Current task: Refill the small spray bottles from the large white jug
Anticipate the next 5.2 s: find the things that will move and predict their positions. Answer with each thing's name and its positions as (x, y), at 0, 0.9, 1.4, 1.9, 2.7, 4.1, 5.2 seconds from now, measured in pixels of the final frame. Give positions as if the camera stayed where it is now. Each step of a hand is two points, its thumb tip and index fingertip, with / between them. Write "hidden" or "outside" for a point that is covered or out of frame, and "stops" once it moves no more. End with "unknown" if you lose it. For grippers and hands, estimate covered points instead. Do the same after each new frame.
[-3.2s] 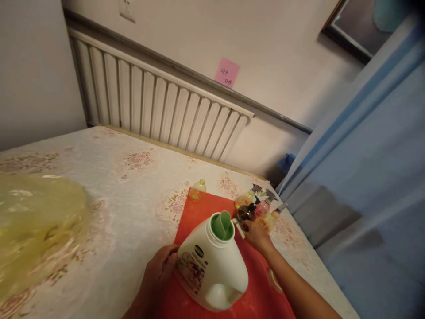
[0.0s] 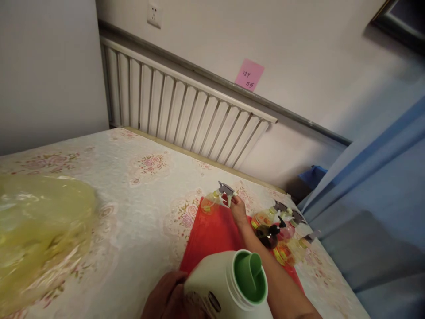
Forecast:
dark round pump bottle: (266, 237) (266, 237) (266, 237) (271, 245) (282, 265) outside outside
black pump head with white tube: (278, 225) (278, 225) (278, 225) (283, 228) (294, 235) hidden hidden
right hand: (227, 194)/(226, 193) (234, 208)/(233, 200) (268, 242)/(274, 239) unknown

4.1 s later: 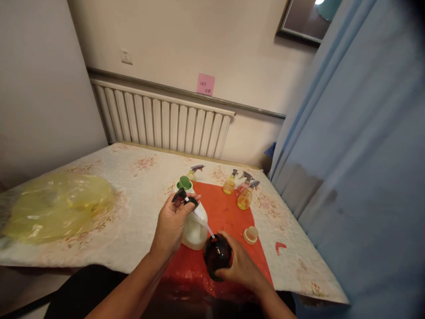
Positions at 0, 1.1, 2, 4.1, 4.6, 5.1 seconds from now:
dark round pump bottle: (217, 255) (211, 226) (187, 177) (183, 174) (181, 172) (179, 170)
black pump head with white tube: (186, 199) hidden (150, 207) hidden (151, 207) (152, 207)
right hand: (217, 275)/(217, 235) (216, 243)/(216, 211) (204, 189)/(194, 171) (202, 180)/(190, 169) (201, 177)/(189, 168) (198, 175)/(187, 168)

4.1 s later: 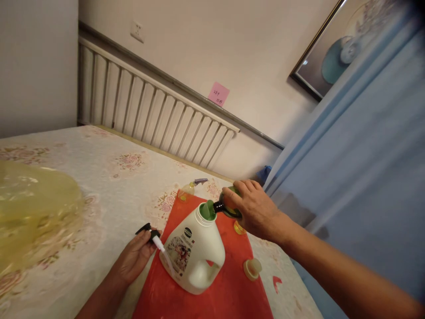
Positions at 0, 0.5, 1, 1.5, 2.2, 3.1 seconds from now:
dark round pump bottle: (230, 204) (230, 200) (228, 198) (226, 197) (224, 195) (234, 212)
right hand: (239, 210)/(224, 193) (238, 205)/(224, 191) (236, 203)/(222, 191) (233, 203)/(218, 190) (228, 202)/(214, 190) (239, 221)/(229, 200)

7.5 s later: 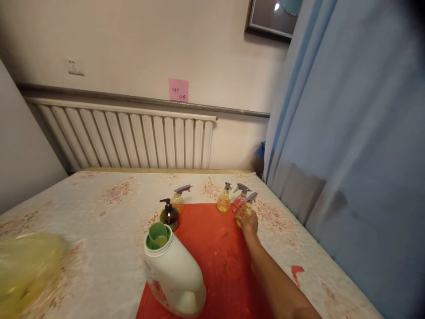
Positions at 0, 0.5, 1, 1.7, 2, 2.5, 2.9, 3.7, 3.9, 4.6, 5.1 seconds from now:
yellow ribbed spray bottle: (243, 215) (251, 214) (239, 260) outside outside (217, 305) (198, 253) (185, 228) (184, 228) (184, 224) (182, 221)
gray trigger spray head with pink collar: (252, 198) (259, 196) (241, 218) outside (133, 311) (79, 285) (86, 266) (112, 267) stops
right hand: (244, 209)/(248, 207) (250, 209)/(254, 207) (235, 267)/(236, 242) outside outside/(213, 317) outside/(208, 280) (201, 266)/(188, 242) (197, 235)/(181, 216) (197, 235)/(181, 216) (197, 228)/(180, 212) (192, 224)/(180, 209)

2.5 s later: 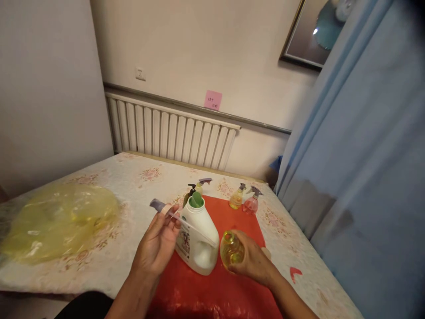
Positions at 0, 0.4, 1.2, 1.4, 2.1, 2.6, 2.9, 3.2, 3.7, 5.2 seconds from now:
yellow ribbed spray bottle: (232, 251) (224, 214) (215, 199) (214, 199) (215, 196) (214, 194) (214, 193) (213, 192) (212, 191) (212, 199)
gray trigger spray head with pink collar: (161, 207) (151, 207) (158, 217) (158, 217) (158, 217) (158, 216) (158, 217) (158, 216) (158, 217) (153, 222)
left hand: (166, 211)/(169, 206) (155, 211)/(157, 207) (162, 224)/(164, 218) (162, 224)/(164, 218) (160, 223)/(164, 218) (160, 224)/(163, 218) (160, 223)/(164, 218) (160, 224)/(163, 218) (160, 224)/(164, 217) (157, 229)/(159, 223)
right hand: (230, 264)/(227, 235) (226, 223)/(219, 206) (223, 205)/(213, 191) (224, 205)/(213, 191) (225, 199)/(214, 188) (221, 197)/(214, 185) (221, 195)/(214, 184) (223, 193)/(213, 183) (221, 190)/(210, 181) (221, 202)/(210, 189)

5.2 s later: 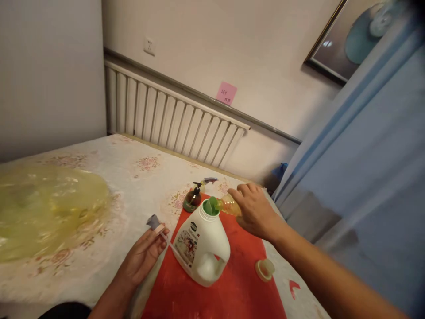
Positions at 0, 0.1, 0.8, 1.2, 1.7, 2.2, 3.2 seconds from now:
yellow ribbed spray bottle: (230, 206) (235, 212) (253, 267) (259, 276) (262, 284) stops
gray trigger spray head with pink collar: (155, 223) (155, 224) (215, 207) (236, 219) (252, 249) (264, 249) (271, 247)
left hand: (161, 232)/(162, 225) (162, 233)/(164, 226) (228, 218)/(224, 208) (251, 235)/(244, 222) (264, 271)/(261, 254) (277, 270)/(271, 258) (282, 267)/(273, 251)
right hand: (241, 211)/(229, 194) (241, 219)/(233, 201) (257, 283)/(250, 252) (261, 295)/(254, 258) (259, 300)/(254, 264) (256, 301)/(253, 259) (258, 301)/(256, 255)

